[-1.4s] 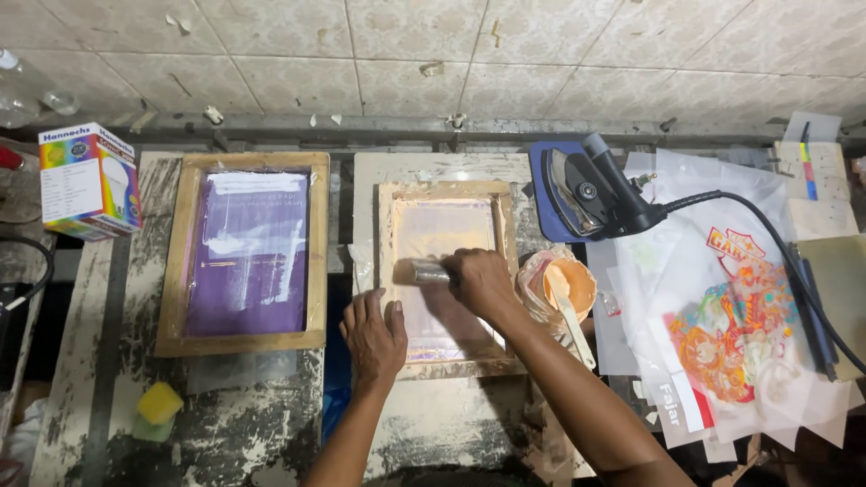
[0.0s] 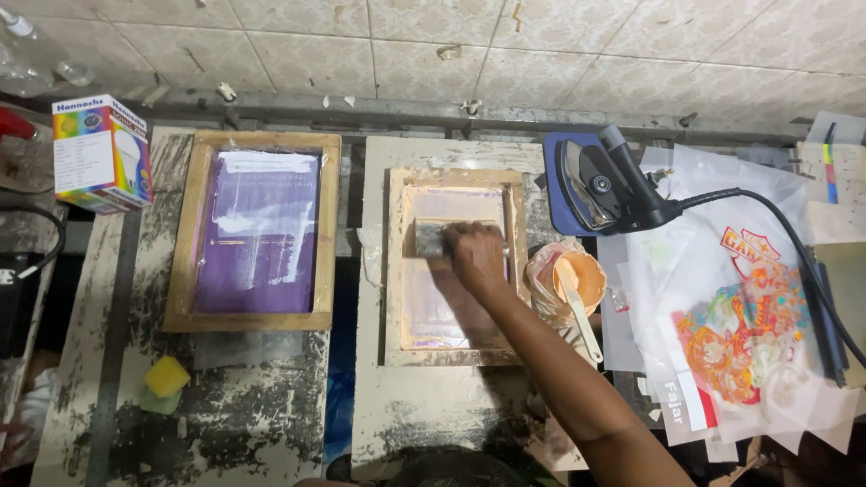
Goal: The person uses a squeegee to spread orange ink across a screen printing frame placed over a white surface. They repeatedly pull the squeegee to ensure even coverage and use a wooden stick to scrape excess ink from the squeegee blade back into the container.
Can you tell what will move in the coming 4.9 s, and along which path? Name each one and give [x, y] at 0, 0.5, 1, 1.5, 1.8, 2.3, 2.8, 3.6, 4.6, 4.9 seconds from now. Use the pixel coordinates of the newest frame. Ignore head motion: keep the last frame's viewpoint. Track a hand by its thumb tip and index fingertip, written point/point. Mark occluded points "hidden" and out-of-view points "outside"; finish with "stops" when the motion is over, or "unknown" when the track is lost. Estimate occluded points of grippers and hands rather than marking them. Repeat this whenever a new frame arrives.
metal-handled squeegee: [457, 239] [465, 215] [455, 286] [456, 272] [465, 213] [461, 284] [458, 276] [463, 272] [454, 258] [461, 258]
right hand: [449, 253]/[450, 249] [465, 230]/[464, 224] [459, 297]/[460, 291] [448, 281]/[448, 281] [461, 226]/[467, 224] [460, 295]/[464, 288] [458, 286]/[458, 288] [464, 281]/[463, 275] [452, 273]/[455, 264] [456, 272]/[459, 269]

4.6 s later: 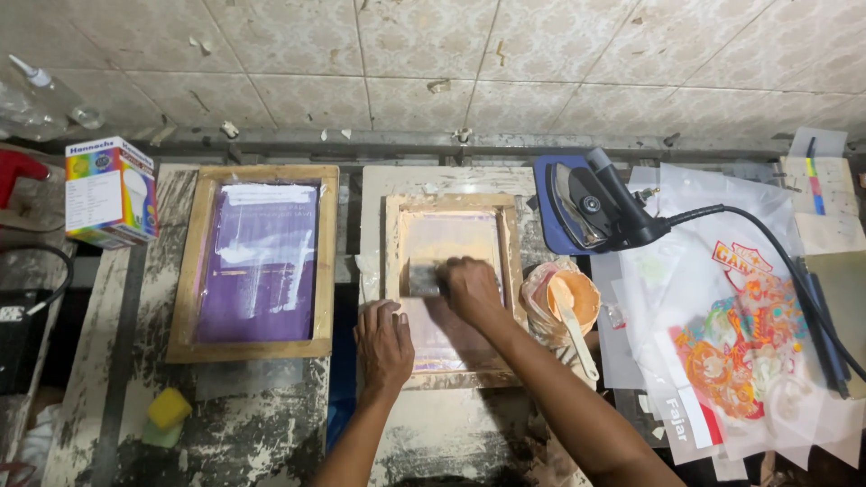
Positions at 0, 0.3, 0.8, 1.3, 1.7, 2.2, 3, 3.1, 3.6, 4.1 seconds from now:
metal-handled squeegee: [451, 279] [457, 279] [456, 275] [454, 289] [457, 258] [457, 235] [451, 283] [453, 300] [450, 254] [458, 261]
right hand: [450, 294]/[452, 285] [453, 293]/[455, 290] [452, 284]/[456, 285] [451, 302]/[452, 301] [448, 265]/[446, 267] [455, 249]/[458, 246] [437, 298]/[444, 292] [443, 310]/[448, 311] [452, 265]/[447, 262] [449, 271]/[451, 273]

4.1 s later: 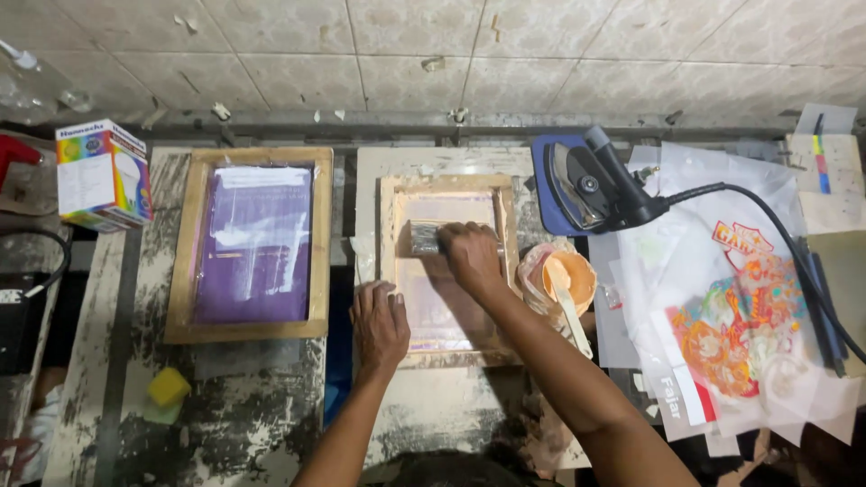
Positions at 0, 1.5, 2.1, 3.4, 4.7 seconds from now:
metal-handled squeegee: [453, 239] [451, 278] [445, 269] [448, 276] [453, 281]
right hand: [444, 249]/[446, 252] [448, 285]/[452, 288] [432, 276]/[441, 279] [447, 288]/[450, 289] [454, 294]/[457, 292]

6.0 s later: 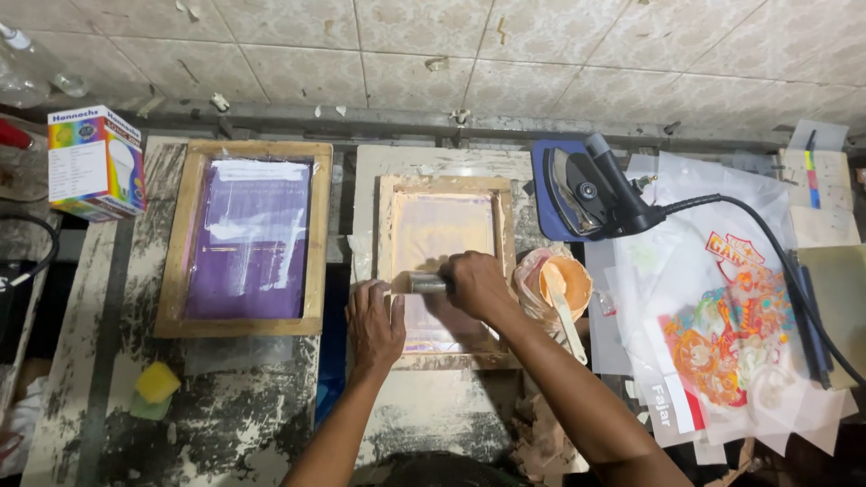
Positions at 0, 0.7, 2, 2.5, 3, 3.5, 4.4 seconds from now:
metal-handled squeegee: [451, 283] [452, 229] [453, 222] [451, 286] [450, 275] [452, 251] [456, 223]
right hand: [457, 294]/[457, 289] [455, 246]/[453, 241] [450, 234]/[450, 234] [455, 296]/[458, 294] [450, 284]/[454, 288] [448, 270]/[450, 265] [452, 234]/[454, 234]

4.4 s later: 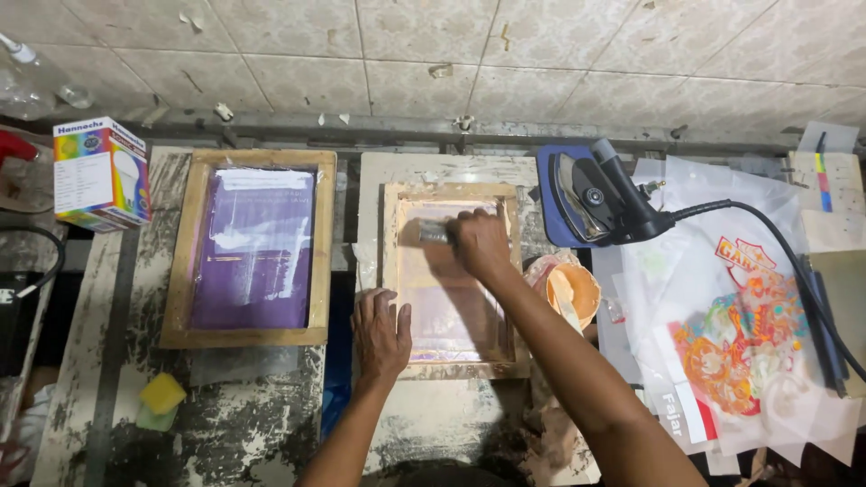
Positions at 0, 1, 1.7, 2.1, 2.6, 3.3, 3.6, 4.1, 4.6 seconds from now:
metal-handled squeegee: [459, 231] [451, 281] [456, 298] [451, 273] [445, 227] [474, 250] [512, 264] [466, 300] [439, 296]
flat wooden stick (ink spatula): [567, 307] [567, 307] [567, 307] [567, 307] [567, 307] [567, 307] [567, 307] [567, 307] [569, 325]
left hand: [406, 304]/[396, 297] [407, 303]/[395, 297] [405, 305]/[396, 297] [406, 305]/[397, 298] [404, 304]/[395, 298] [417, 318]/[410, 312] [486, 342]/[498, 341] [443, 300]/[449, 303] [422, 278]/[401, 267]
right hand: [455, 242]/[457, 242] [445, 293]/[452, 294] [462, 312]/[462, 308] [437, 286]/[442, 286] [447, 244]/[445, 234] [479, 278]/[482, 258] [515, 268]/[519, 273] [463, 406]/[477, 359] [563, 353]/[584, 332]

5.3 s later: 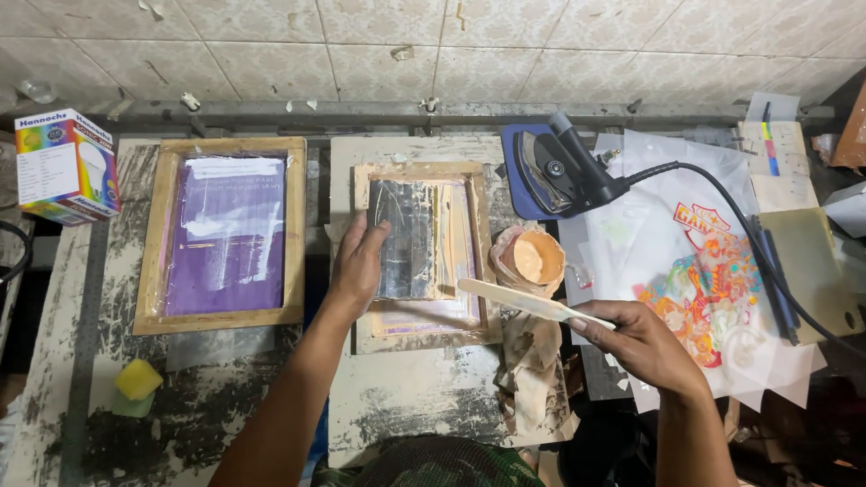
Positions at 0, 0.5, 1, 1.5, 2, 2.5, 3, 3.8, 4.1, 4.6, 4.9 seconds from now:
metal-handled squeegee: [413, 239] [416, 239] [416, 241] [417, 243] [420, 249] [412, 260] [399, 273] [368, 284] [368, 287] [367, 284] [373, 281]
flat wooden stick (ink spatula): [534, 304] [517, 307] [515, 308] [513, 307] [515, 296] [513, 270] [505, 234] [455, 239] [437, 251] [444, 246] [452, 254]
left hand: [384, 228]/[378, 214] [382, 229]/[388, 215] [383, 230]/[381, 214] [383, 234]/[380, 212] [385, 237]/[390, 217] [373, 251]/[377, 226] [365, 261]/[362, 240] [335, 271]/[316, 254] [330, 273]/[309, 255] [330, 274]/[312, 256] [341, 270]/[320, 252]
right hand: [573, 321]/[556, 321] [554, 322]/[535, 318] [553, 317]/[533, 313] [550, 320]/[532, 320] [553, 312]/[538, 308] [547, 285]/[533, 281] [537, 249]/[526, 246] [467, 268]/[466, 251] [459, 283]/[447, 258] [461, 291]/[454, 275] [466, 292]/[463, 275]

